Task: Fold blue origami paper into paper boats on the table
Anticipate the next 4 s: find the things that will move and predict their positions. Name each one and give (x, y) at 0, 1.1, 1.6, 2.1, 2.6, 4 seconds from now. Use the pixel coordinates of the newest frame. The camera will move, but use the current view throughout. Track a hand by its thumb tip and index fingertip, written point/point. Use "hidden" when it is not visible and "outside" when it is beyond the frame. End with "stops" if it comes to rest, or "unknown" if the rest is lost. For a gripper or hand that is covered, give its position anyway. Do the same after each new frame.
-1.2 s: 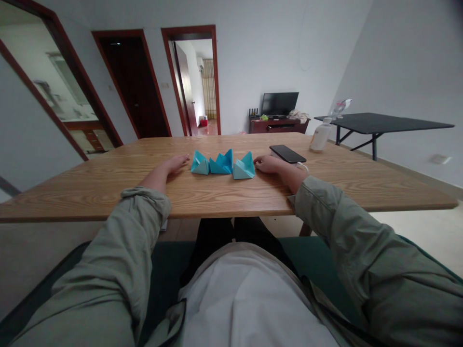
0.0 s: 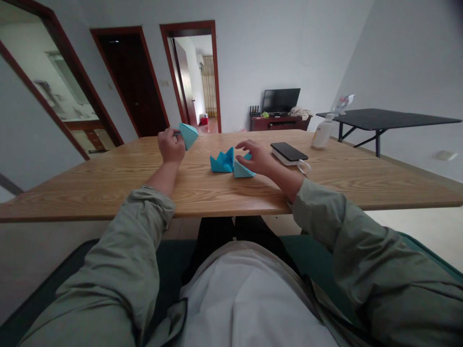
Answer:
light blue origami paper: (187, 135) (223, 127) (237, 138) (235, 135) (233, 142) (234, 136)
left hand: (179, 138)/(182, 135) (220, 136)/(218, 134) (230, 142)/(232, 134) (237, 142)/(232, 137) (235, 145)/(232, 148) (239, 143)/(235, 128)
right hand: (238, 157)/(236, 149) (232, 145)/(238, 124) (235, 142)/(235, 138) (239, 134)/(241, 135) (235, 145)/(236, 143) (235, 143)/(234, 126)

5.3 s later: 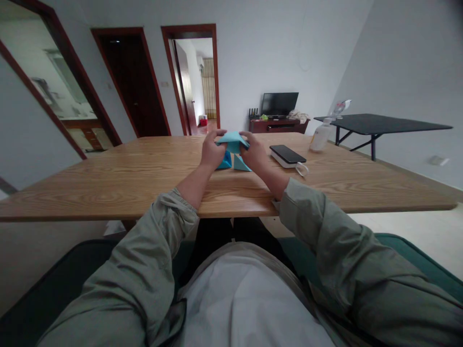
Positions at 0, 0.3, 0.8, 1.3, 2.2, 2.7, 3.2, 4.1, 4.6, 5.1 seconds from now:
left hand: (228, 141)/(228, 133) (227, 136)/(227, 140) (236, 143)/(235, 137) (240, 148)/(235, 146) (229, 139)/(224, 138) (234, 141)/(231, 137) (227, 139)/(224, 136) (231, 142)/(224, 136) (224, 135)/(220, 133) (237, 147)/(236, 131)
right hand: (241, 146)/(239, 134) (237, 151)/(235, 131) (230, 153)/(227, 138) (231, 154)/(233, 137) (237, 149)/(231, 145) (224, 164)/(224, 139) (228, 154)/(228, 142) (232, 144)/(232, 142) (226, 156)/(227, 134) (230, 154)/(233, 128)

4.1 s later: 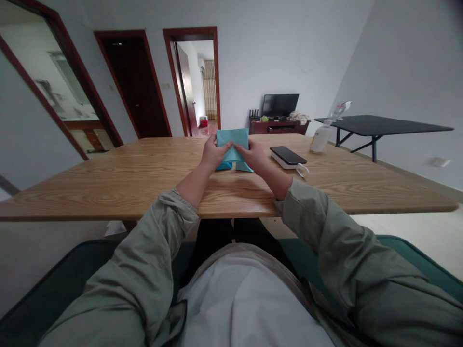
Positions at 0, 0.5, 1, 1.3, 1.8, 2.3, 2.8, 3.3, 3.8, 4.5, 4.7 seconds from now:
light blue origami paper: (232, 143) (226, 137) (237, 137) (236, 136) (238, 136) (234, 138) (236, 136) (234, 137) (236, 141) (238, 142) (242, 144)
left hand: (232, 143)/(225, 137) (225, 136)/(221, 134) (238, 148)/(237, 132) (239, 149)/(236, 130) (240, 148)/(238, 130) (236, 149)/(233, 132) (238, 145)/(234, 134) (237, 144)/(232, 136) (239, 149)/(235, 138) (227, 145)/(232, 141) (233, 148)/(240, 143)
right hand: (234, 145)/(233, 143) (227, 157)/(228, 135) (231, 155)/(234, 128) (232, 154)/(234, 129) (237, 150)/(235, 129) (231, 155)/(233, 131) (233, 150)/(234, 131) (235, 147)/(232, 134) (238, 148)/(235, 145) (242, 147)/(243, 144) (242, 145)/(246, 142)

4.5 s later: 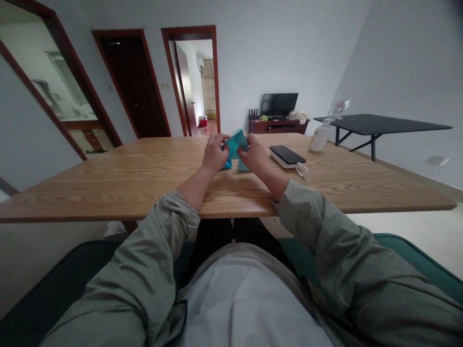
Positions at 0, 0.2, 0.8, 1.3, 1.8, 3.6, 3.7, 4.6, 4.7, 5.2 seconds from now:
light blue origami paper: (237, 143) (241, 144) (235, 141) (237, 143) (229, 137) (239, 141) stops
left hand: (226, 146)/(231, 141) (232, 149)/(239, 144) (229, 137)/(222, 127) (230, 138)/(229, 144) (226, 133)/(229, 139) unknown
right hand: (240, 147)/(242, 144) (241, 146)/(244, 142) (241, 142)/(242, 142) (242, 147)/(247, 128) (234, 146)/(235, 130) (245, 136)/(244, 145) (245, 136)/(245, 147) (233, 146)/(233, 147) (236, 142)/(233, 144) (241, 136)/(238, 147)

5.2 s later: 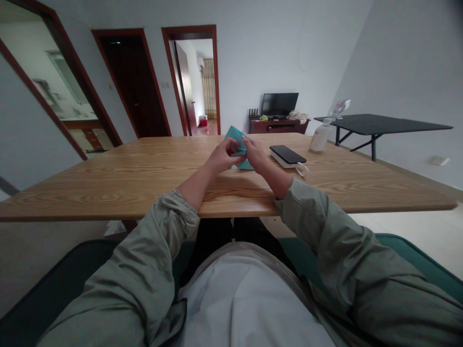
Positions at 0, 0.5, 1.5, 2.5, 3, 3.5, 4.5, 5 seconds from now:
left hand: (246, 160)/(238, 149) (239, 144)/(228, 149) (237, 143)/(230, 138) (226, 141)/(229, 141) (228, 136)/(227, 131) (233, 147)/(226, 133) (237, 159)/(232, 151) (233, 162)/(228, 159)
right hand: (242, 135)/(239, 146) (243, 135)/(238, 143) (241, 137)/(242, 137) (242, 146)/(242, 137) (240, 152)/(237, 149) (241, 139)/(238, 142) (245, 152)/(242, 148) (244, 152)/(241, 148)

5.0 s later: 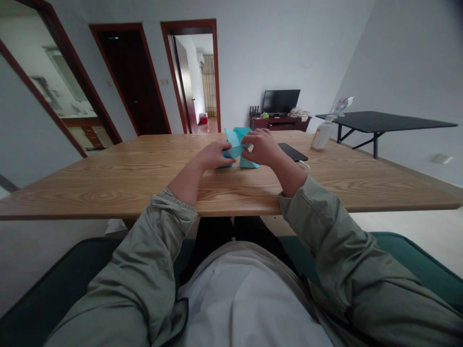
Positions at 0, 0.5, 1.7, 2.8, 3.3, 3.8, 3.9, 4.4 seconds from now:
right hand: (244, 151)/(241, 147) (249, 134)/(251, 116) (245, 132)/(246, 135) (240, 138)/(246, 146) (246, 134)/(253, 145) (242, 139)/(243, 138) (240, 142)/(241, 139) (239, 138)/(241, 138)

